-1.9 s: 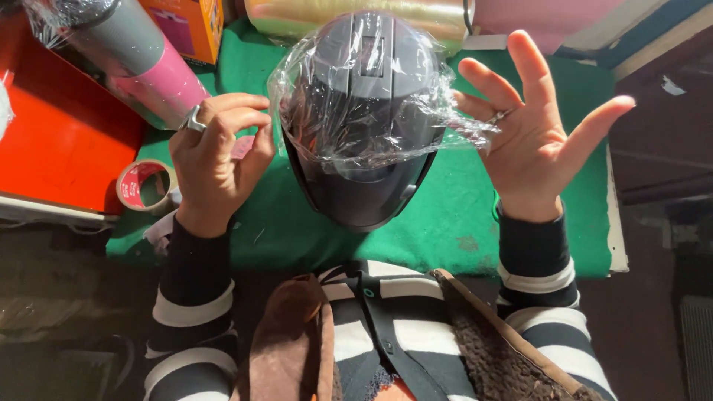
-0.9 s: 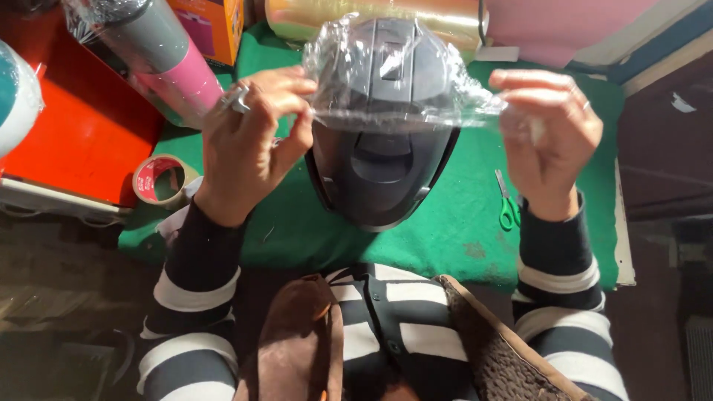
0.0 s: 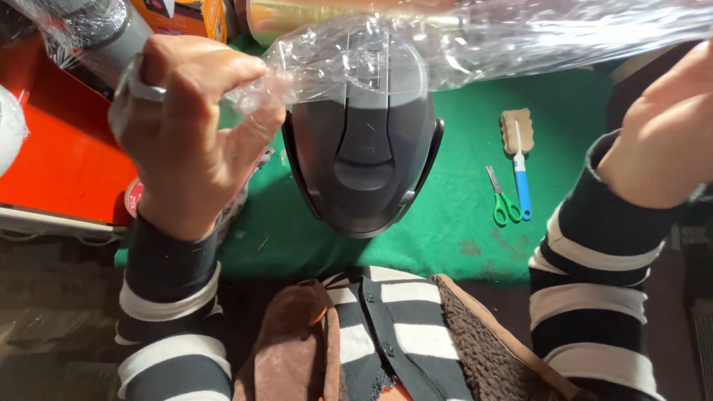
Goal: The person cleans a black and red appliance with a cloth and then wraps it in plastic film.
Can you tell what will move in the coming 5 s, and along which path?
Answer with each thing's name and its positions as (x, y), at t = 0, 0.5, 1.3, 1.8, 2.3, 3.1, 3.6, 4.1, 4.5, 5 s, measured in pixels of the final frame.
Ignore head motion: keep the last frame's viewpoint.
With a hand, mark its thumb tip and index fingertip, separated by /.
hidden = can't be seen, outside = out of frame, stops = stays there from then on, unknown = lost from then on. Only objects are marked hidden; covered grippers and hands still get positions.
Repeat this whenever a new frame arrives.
clear plastic film sheet: (446, 47) (480, 64) (358, 202) (363, 194) (370, 173) (371, 176) (377, 180) (383, 180) (384, 181) (392, 181)
left hand: (277, 85)/(242, 72) (263, 97)/(256, 68) (287, 197)/(250, 204) (284, 258)/(264, 272) (281, 281)/(276, 277) (258, 274)/(254, 279) (213, 222)/(250, 203) (249, 213)/(263, 231) (248, 267)/(274, 248) (283, 286)/(288, 262)

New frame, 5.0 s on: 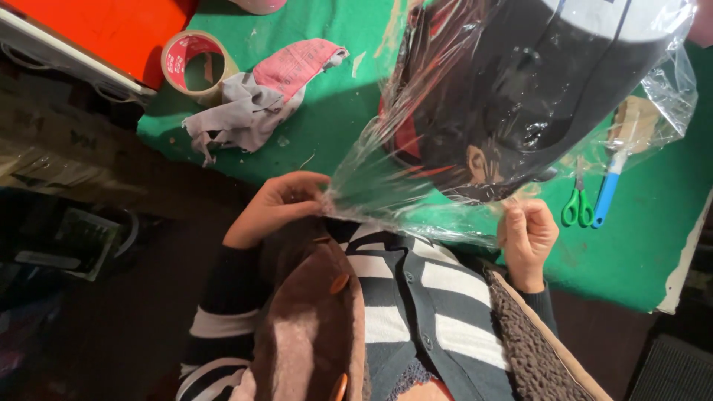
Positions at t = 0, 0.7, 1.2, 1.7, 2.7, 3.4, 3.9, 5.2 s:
clear plastic film sheet: (479, 134) (470, 141) (458, 137) (489, 119) (506, 112) (513, 93) (514, 92) (499, 99)
left hand: (317, 209)/(328, 185) (304, 207)/(306, 198) (292, 199)/(297, 191) (321, 109)/(334, 88) (352, 14)/(380, 39) outside outside outside/(387, 4)
right hand: (514, 209)/(512, 213) (501, 242)/(499, 244) (490, 246)/(495, 238) (584, 205)/(619, 147) (642, 202)/(634, 145) outside/(710, 79) outside outside/(710, 41)

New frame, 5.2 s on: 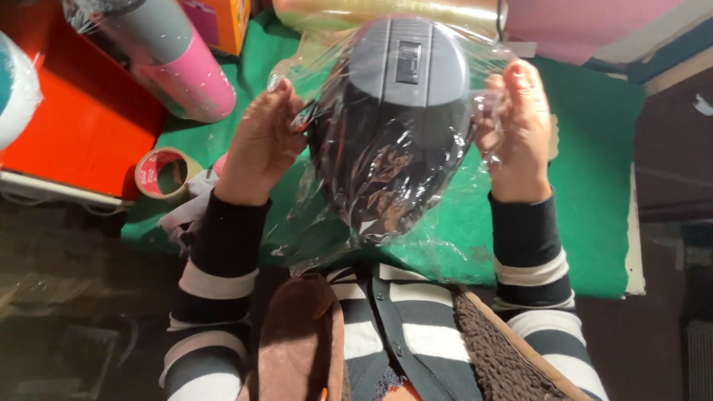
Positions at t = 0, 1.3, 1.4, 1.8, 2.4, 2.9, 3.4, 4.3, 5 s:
clear plastic film sheet: (388, 143) (392, 145) (390, 144) (391, 149) (394, 163) (394, 165) (396, 155) (395, 134) (418, 140)
left hand: (280, 86)/(283, 101) (313, 110)/(303, 105) (313, 116)/(307, 114) (288, 193)/(310, 181) (309, 256)/(304, 247) (297, 255)/(294, 249) (289, 221)/(290, 211) (335, 230)/(311, 131) (288, 147)/(275, 93)
right hand: (520, 69)/(508, 71) (471, 110)/(480, 104) (467, 112)/(474, 107) (483, 193)/(440, 180) (448, 270)/(427, 241) (455, 258)/(457, 255) (453, 229)/(450, 222) (426, 223)/(438, 149) (501, 143)/(505, 90)

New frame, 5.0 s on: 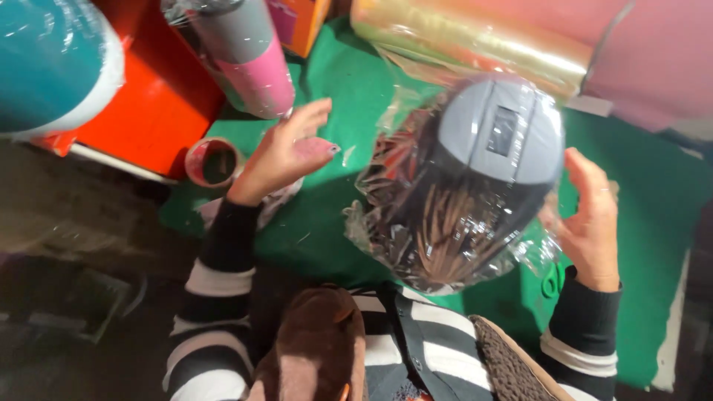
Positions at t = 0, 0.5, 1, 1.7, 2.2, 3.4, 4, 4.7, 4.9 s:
clear plastic film sheet: (459, 183) (471, 154) (474, 150) (467, 152) (462, 154) (454, 169) stops
left hand: (333, 165)/(332, 110) (399, 95)/(386, 29) (411, 49)/(391, 36) (346, 52)/(342, 37) (304, 55)/(303, 41) (303, 124)/(310, 116) (297, 141)/(296, 132) (292, 146)/(285, 132) (269, 129)/(299, 120)
right hand: (544, 206)/(561, 156) (514, 78)/(520, 43) (484, 131)/(485, 110) (539, 106)/(542, 80) (565, 111)/(567, 87) (562, 147)/(578, 138) (565, 148)/(578, 143) (553, 139)/(570, 132) (574, 144)/(597, 130)

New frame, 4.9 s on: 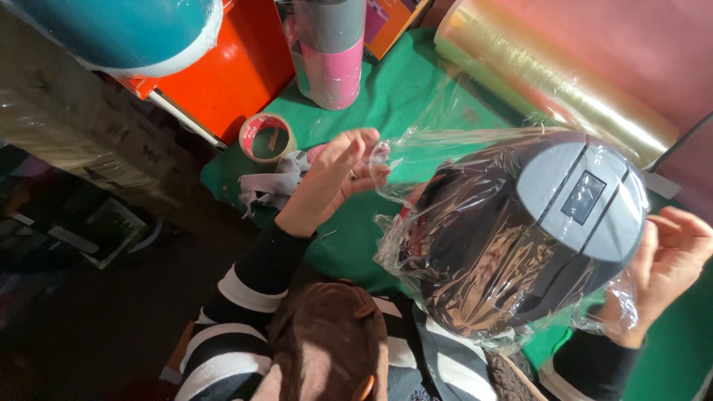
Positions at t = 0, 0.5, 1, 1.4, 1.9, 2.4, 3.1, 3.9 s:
clear plastic film sheet: (510, 223) (514, 223) (517, 224) (522, 225) (534, 236) (533, 235) (528, 230) (518, 214)
left hand: (354, 138)/(377, 137) (376, 155)/(383, 164) (358, 148)/(364, 170) (398, 156)/(401, 143) (442, 135)/(427, 127) (408, 130)/(400, 125) (398, 180)/(406, 190) (407, 227)/(402, 220)
right hand: (633, 232)/(659, 224) (666, 269)/(613, 231) (633, 271)/(627, 280) (675, 284)/(623, 252) (662, 290)/(616, 265) (684, 322)/(633, 295) (658, 337)/(619, 324) (555, 321)/(559, 325)

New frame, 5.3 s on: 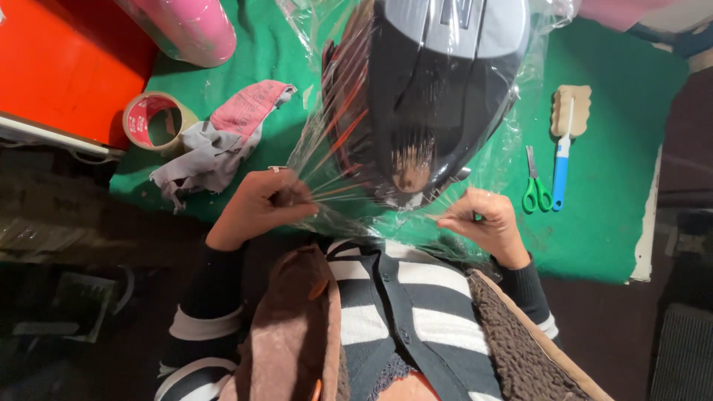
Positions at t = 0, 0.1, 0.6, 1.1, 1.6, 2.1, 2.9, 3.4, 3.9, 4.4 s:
black and red appliance: (428, 91) (428, 91) (428, 91) (428, 91) (428, 91) (429, 105) (424, 108) (422, 121) (412, 123) (412, 136)
clear plastic film sheet: (414, 123) (413, 123) (412, 119) (410, 116) (412, 114) (418, 115) (414, 109) (410, 118) (405, 119) (404, 134)
left hand: (312, 213)/(303, 203) (313, 207)/(304, 200) (299, 197)/(282, 193) (301, 165)/(304, 155) (282, 179)/(271, 174) (334, 200)/(322, 171) (329, 121)/(347, 105) (335, 152)/(351, 123) (320, 163)/(332, 124) (311, 147)/(324, 114)
right hand: (441, 224)/(452, 219) (440, 217)/(450, 214) (465, 214)/(479, 207) (453, 188)/(450, 173) (469, 200)/(455, 177) (444, 224)/(452, 171) (457, 174)/(458, 152) (449, 183)/(452, 161) (468, 175)/(454, 162) (459, 199)/(455, 175)

